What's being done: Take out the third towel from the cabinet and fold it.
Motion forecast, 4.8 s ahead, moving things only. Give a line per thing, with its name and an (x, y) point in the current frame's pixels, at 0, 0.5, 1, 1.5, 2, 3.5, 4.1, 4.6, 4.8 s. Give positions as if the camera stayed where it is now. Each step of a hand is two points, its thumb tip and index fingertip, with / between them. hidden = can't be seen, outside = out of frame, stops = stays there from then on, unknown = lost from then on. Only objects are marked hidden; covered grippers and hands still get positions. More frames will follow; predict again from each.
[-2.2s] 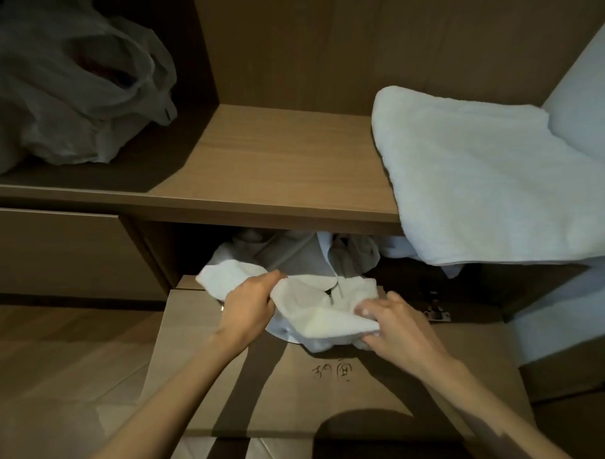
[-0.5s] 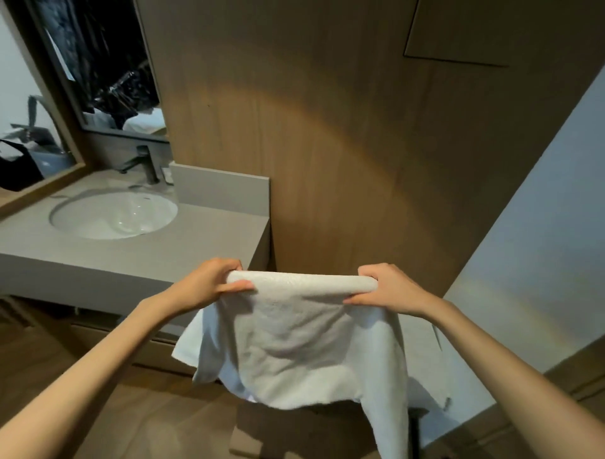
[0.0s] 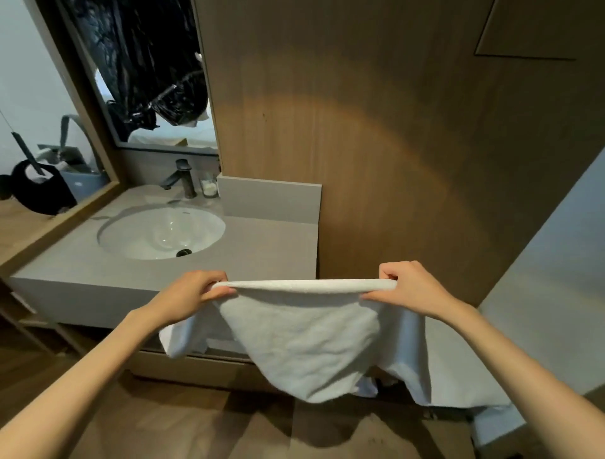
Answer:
white hand towel: (304, 333) (239, 301) (244, 263) (250, 262) (238, 267) (241, 267) (244, 273) stops
left hand: (237, 288)/(225, 296) (193, 250)/(176, 251) (208, 211)/(196, 217) (215, 209)/(210, 218) (209, 237)/(192, 218) (236, 218)/(240, 208) (235, 242)/(244, 239) (242, 231)/(250, 223) (239, 243)/(246, 236)
right hand: (362, 295)/(392, 290) (314, 257)/(328, 262) (299, 220)/(304, 224) (297, 218)/(301, 219) (250, 268)/(256, 248) (245, 272)/(251, 255) (274, 269)/(281, 253) (239, 265)/(248, 245) (260, 259)/(260, 245)

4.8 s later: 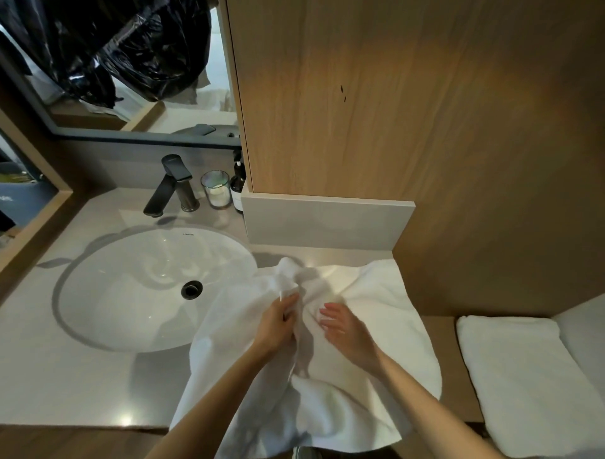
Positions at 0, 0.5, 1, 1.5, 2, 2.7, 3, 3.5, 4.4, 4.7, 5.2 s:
white hand towel: (307, 362) (307, 360) (304, 368) (302, 371) (308, 378) outside outside hidden outside outside (334, 442)
left hand: (293, 311)/(298, 293) (294, 312)/(299, 292) (293, 312)/(299, 293) (291, 314)/(298, 299) (254, 249)/(265, 228) outside/(493, 423) outside outside outside outside (224, 305)/(218, 303)
right hand: (328, 333)/(324, 308) (369, 272)/(387, 262) (335, 323)/(335, 335) (356, 294)/(364, 294) (421, 224)/(427, 267) outside outside outside outside outside (487, 342)/(474, 335)

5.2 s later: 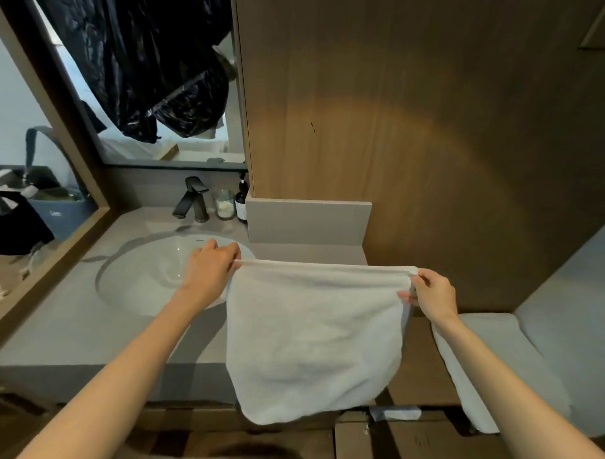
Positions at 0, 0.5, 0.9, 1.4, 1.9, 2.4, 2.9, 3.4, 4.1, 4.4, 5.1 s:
white hand towel: (314, 336) (303, 315) (308, 299) (311, 291) (318, 296) (313, 304) (311, 307) (310, 301) (312, 303) stops
left hand: (239, 254)/(234, 254) (245, 238)/(244, 236) (255, 239)/(254, 238) (258, 240)/(260, 238) (312, 272)/(312, 268) (311, 289)/(307, 273) (311, 292)/(308, 274) (267, 319)/(265, 305) (244, 382)/(238, 367) (249, 397)/(241, 373) (292, 336)/(288, 312)
right hand: (414, 274)/(407, 273) (385, 254)/(384, 253) (374, 248)/(372, 250) (366, 249)/(367, 248) (368, 267)/(369, 259) (370, 315)/(383, 323) (390, 324)/(396, 338) (321, 333)/(318, 318) (319, 348)/(313, 326) (326, 351)/(321, 328) (363, 332)/(365, 310)

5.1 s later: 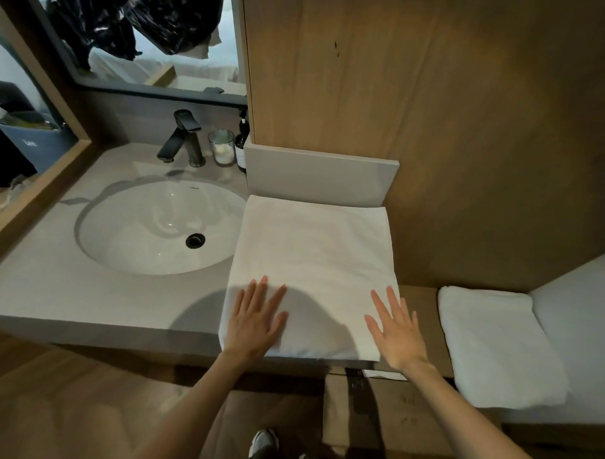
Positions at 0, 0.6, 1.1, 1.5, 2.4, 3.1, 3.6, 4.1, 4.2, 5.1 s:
white hand towel: (314, 276) (314, 276) (314, 276) (314, 276) (315, 273) (317, 250) (317, 270) (318, 276) stops
left hand: (286, 313)/(284, 284) (275, 277)/(270, 259) (278, 250)/(281, 247) (291, 234)/(294, 217) (255, 206)/(248, 202) (246, 168)/(248, 164) (238, 231)/(241, 230) (250, 235)/(241, 249) (253, 241)/(245, 251) (249, 219)/(244, 232)
right hand: (367, 315)/(373, 290) (306, 274)/(305, 254) (321, 251)/(319, 234) (316, 232)/(316, 219) (378, 217)/(387, 215) (394, 192)/(393, 189) (398, 246)/(393, 246) (393, 253)/(406, 257) (393, 252)/(399, 256) (393, 230)/(400, 244)

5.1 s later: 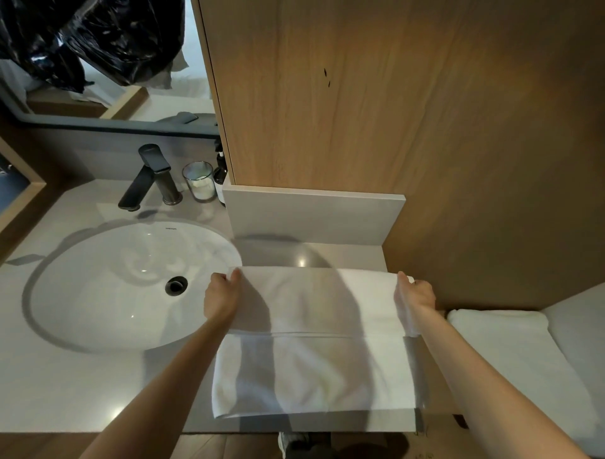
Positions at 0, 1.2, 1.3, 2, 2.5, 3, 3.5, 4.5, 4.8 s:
white hand towel: (317, 339) (319, 327) (318, 328) (319, 326) (319, 326) (318, 316) (313, 305) (317, 326) (317, 326)
left hand: (233, 271)/(229, 284) (237, 275)/(225, 271) (236, 277)/(224, 271) (303, 288)/(299, 265) (268, 283)/(261, 264) (249, 266)/(257, 250) (238, 277)/(261, 251) (300, 316)/(297, 286) (284, 317)/(273, 289)
right hand: (401, 271)/(409, 284) (396, 267)/(398, 273) (397, 267)/(400, 273) (327, 287)/(326, 267) (359, 278)/(365, 257) (364, 269)/(368, 254) (392, 280)/(374, 257) (309, 319)/(310, 296) (335, 315)/(336, 287)

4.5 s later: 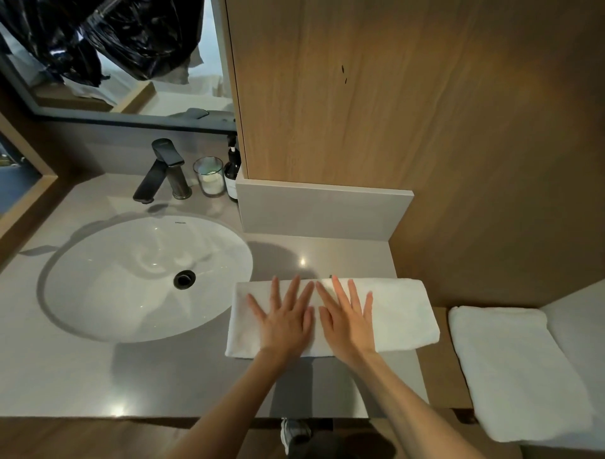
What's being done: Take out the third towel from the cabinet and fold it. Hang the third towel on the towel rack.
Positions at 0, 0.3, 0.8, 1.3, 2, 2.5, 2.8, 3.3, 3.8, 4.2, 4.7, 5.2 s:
white hand towel: (329, 317) (329, 317) (329, 317) (327, 317) (335, 306) (455, 304) outside hidden hidden hidden hidden hidden
left hand: (312, 307)/(308, 278) (295, 307)/(284, 281) (275, 311)/(254, 283) (260, 308)/(240, 283) (278, 258)/(275, 227) (446, 191)/(419, 153) outside unknown
right hand: (320, 310)/(320, 288) (344, 307)/(346, 279) (382, 301)/(392, 277) (295, 296)/(292, 272) (313, 268)/(318, 263) (527, 246)/(534, 233) outside unknown

